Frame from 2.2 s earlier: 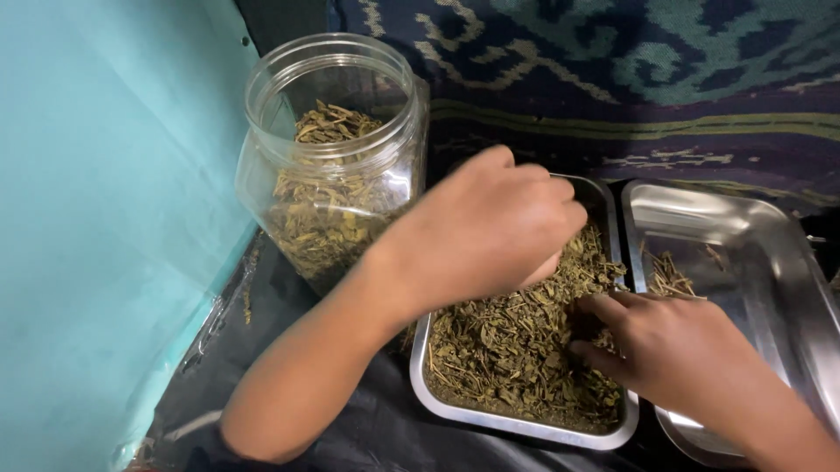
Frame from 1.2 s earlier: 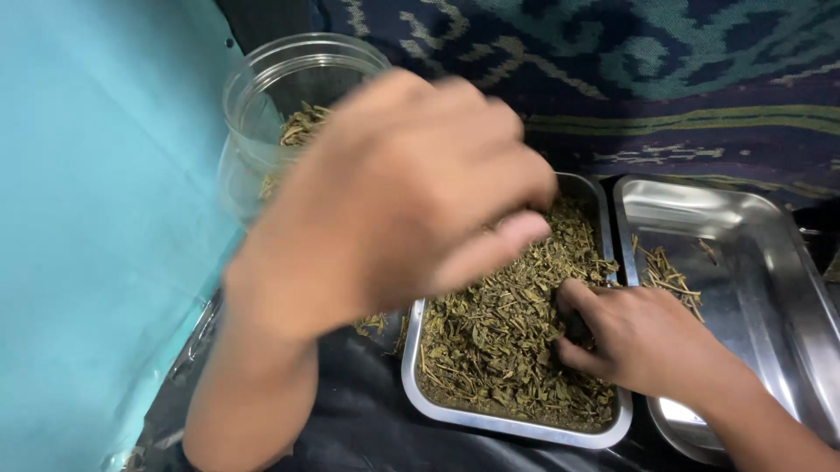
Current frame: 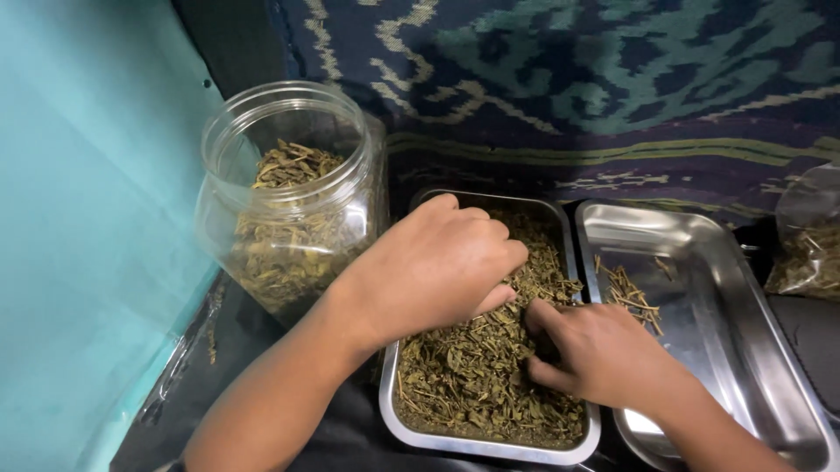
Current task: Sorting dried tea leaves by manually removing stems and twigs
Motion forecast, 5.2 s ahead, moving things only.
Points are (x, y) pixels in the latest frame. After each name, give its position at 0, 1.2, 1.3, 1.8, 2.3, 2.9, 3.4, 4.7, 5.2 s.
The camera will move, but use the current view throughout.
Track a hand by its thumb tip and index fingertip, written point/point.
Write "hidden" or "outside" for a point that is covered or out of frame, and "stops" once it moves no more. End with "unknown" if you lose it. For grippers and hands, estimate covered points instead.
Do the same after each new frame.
small dried tea leaf sprig: hidden (516, 327) (518, 329) (521, 316) (523, 313) (524, 315) (490, 219) hidden hidden
left hand: (508, 295)/(488, 277) (513, 334)/(490, 318) (515, 333)/(493, 319) (510, 297)/(492, 314) (514, 310)/(486, 311) (515, 303)/(489, 313) (474, 216)/(463, 233) (492, 313)/(461, 298) (512, 294)/(487, 333)
right hand: (531, 363)/(545, 335) (528, 338)/(526, 322) (535, 335)/(527, 318) (532, 328)/(529, 306) (533, 324)/(539, 315) (522, 327)/(538, 320) (519, 335)/(516, 319) (532, 316)/(533, 303) (537, 336)/(543, 322)

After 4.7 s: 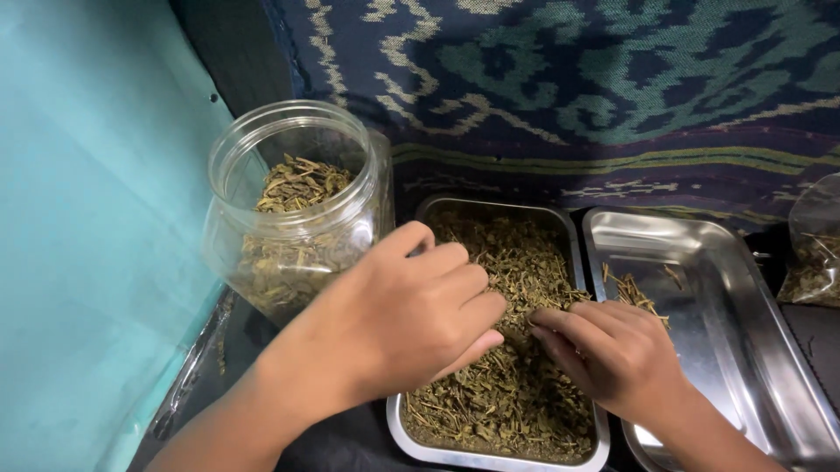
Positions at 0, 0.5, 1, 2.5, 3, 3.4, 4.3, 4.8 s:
left hand: (498, 333)/(467, 319) (517, 313)/(493, 352) (517, 290)/(485, 294) (378, 162)/(355, 155) (391, 175)/(368, 169) (397, 179)/(374, 179) (404, 185)/(380, 181) (414, 197)/(388, 188)
right hand: (538, 332)/(539, 319) (544, 354)/(550, 340) (517, 361)/(518, 341) (517, 360)/(523, 353) (513, 372)/(512, 346) (503, 395)/(472, 349) (500, 426)/(472, 373) (527, 364)/(511, 347)

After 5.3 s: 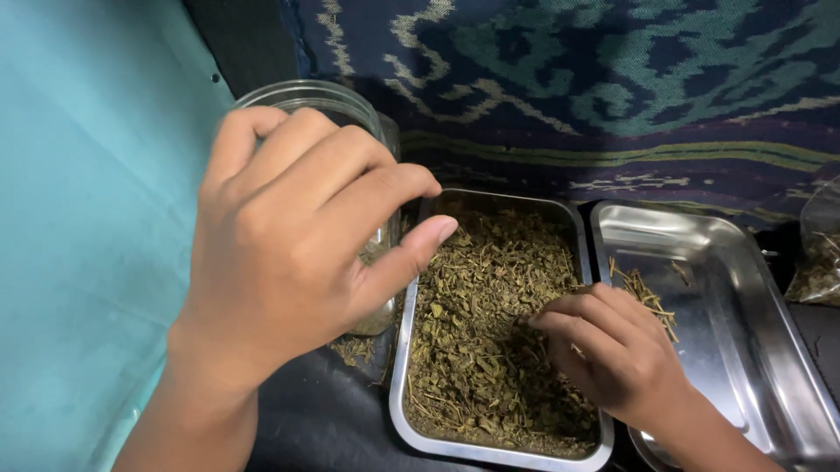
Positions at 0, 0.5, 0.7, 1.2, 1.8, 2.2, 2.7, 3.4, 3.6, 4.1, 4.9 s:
curled dried tea leaf: hidden hidden hidden hidden hidden hidden hidden (552, 342) (558, 349) (557, 324) (506, 183)
left hand: (453, 207)/(424, 194) (469, 231)/(432, 209) (469, 240)/(434, 210) (491, 254)/(451, 232) (501, 277)/(464, 256) (507, 320)/(475, 301) (505, 335)/(471, 313) (527, 309)/(511, 335) (534, 308)/(515, 346) (540, 312)/(514, 326) (463, 166)/(467, 173)
right hand: (552, 329)/(538, 321) (578, 326)/(569, 312) (624, 311)/(634, 311) (589, 320)/(597, 290) (559, 334)/(549, 295) (565, 333)/(541, 296) (539, 365)/(553, 351) (577, 355)/(558, 335) (576, 362)/(563, 345) (575, 334)/(573, 326) (537, 339)/(537, 316)

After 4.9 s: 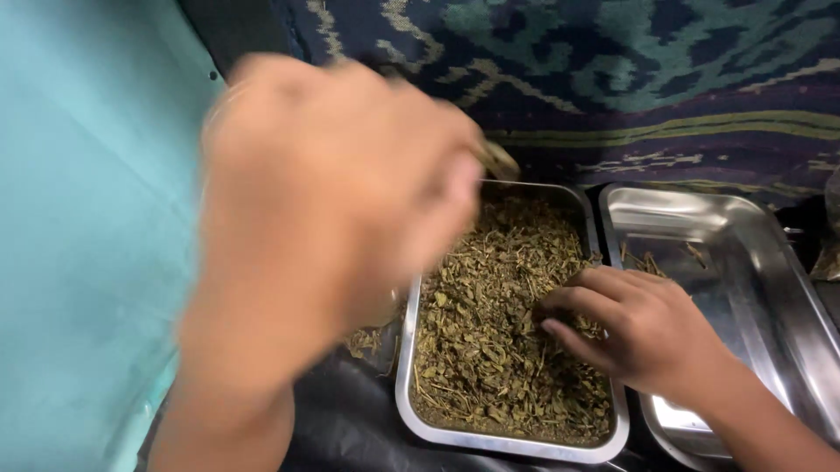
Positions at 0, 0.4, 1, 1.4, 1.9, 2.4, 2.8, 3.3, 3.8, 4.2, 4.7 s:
left hand: (451, 143)/(457, 151) (284, 85)/(269, 74) (504, 295)/(480, 261) (512, 305)/(483, 270) (510, 305)/(482, 269) (509, 310)/(482, 270) (507, 311)/(478, 270) (509, 309)/(486, 260) (511, 309)/(479, 267) (511, 310)/(485, 259) (513, 310)/(485, 264)
right hand: (544, 327)/(543, 304) (546, 321)/(541, 281) (550, 362)/(545, 339) (539, 357)/(553, 348) (594, 315)/(616, 328) (628, 305)/(653, 327) (665, 284)/(701, 249) (538, 394)/(558, 370) (541, 353)/(544, 315) (552, 322)/(548, 303) (546, 317)/(571, 321)

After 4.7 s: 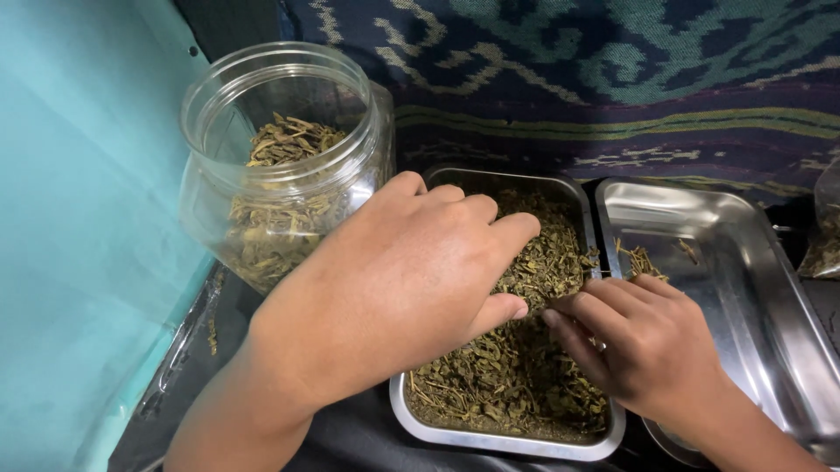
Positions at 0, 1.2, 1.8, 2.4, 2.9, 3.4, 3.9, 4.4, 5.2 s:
left hand: (519, 309)/(491, 261) (516, 311)/(492, 261) (522, 310)/(492, 261) (526, 313)/(497, 265) (520, 313)/(485, 275) (523, 317)/(499, 267) (510, 273)/(510, 291) stops
right hand: (547, 314)/(573, 319) (637, 312)/(720, 354) (580, 344)/(578, 332) (601, 319)/(620, 332) (670, 283)/(698, 250) (568, 350)/(575, 315) (561, 339)/(577, 320) (562, 342)/(575, 318) (561, 339)/(580, 323)

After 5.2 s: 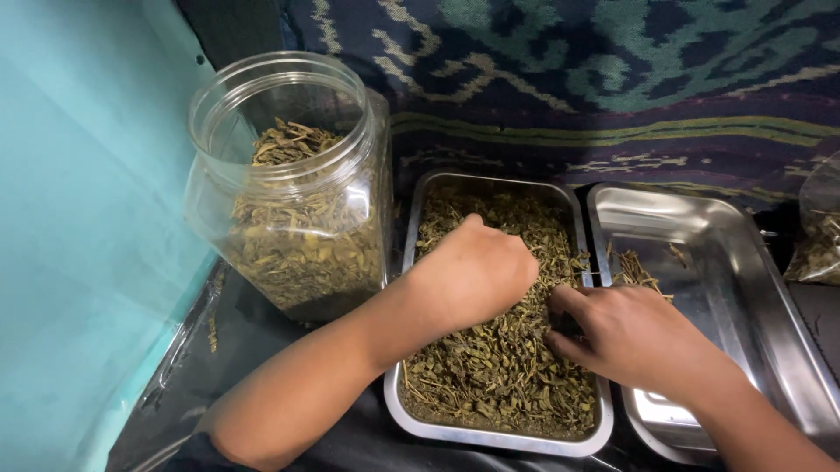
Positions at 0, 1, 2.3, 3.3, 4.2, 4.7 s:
left hand: (506, 273)/(503, 292) (510, 249)/(504, 260) (468, 256)/(478, 281) (516, 266)/(518, 287) (480, 255)/(484, 276) (486, 263)/(491, 285)
right hand: (553, 337)/(571, 322) (551, 338)/(565, 318) (668, 281)/(710, 289) (577, 298)/(583, 295) (613, 320)/(638, 278) (546, 335)/(547, 322)

